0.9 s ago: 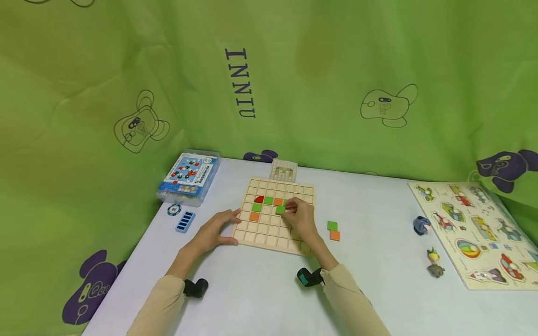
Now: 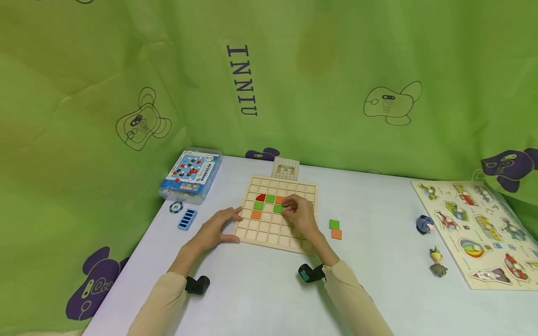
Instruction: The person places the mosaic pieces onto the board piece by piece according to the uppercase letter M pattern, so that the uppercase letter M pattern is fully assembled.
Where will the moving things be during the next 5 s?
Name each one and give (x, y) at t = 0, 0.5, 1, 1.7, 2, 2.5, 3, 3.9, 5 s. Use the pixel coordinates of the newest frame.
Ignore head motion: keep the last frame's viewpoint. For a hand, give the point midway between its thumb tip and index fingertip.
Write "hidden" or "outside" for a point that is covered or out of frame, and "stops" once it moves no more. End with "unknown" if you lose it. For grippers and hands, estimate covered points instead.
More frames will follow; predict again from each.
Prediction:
green square mosaic tile: (335, 224) (335, 224) (335, 225) (323, 223) (327, 216) (328, 213) (318, 212) (298, 212) (298, 212)
orange square mosaic tile: (336, 234) (336, 234) (336, 234) (336, 234) (336, 234) (336, 234) (336, 234) hidden (321, 223)
right hand: (283, 208) (339, 221) (343, 225) (326, 220) (329, 217) (333, 213) (321, 214) (310, 213) (325, 225)

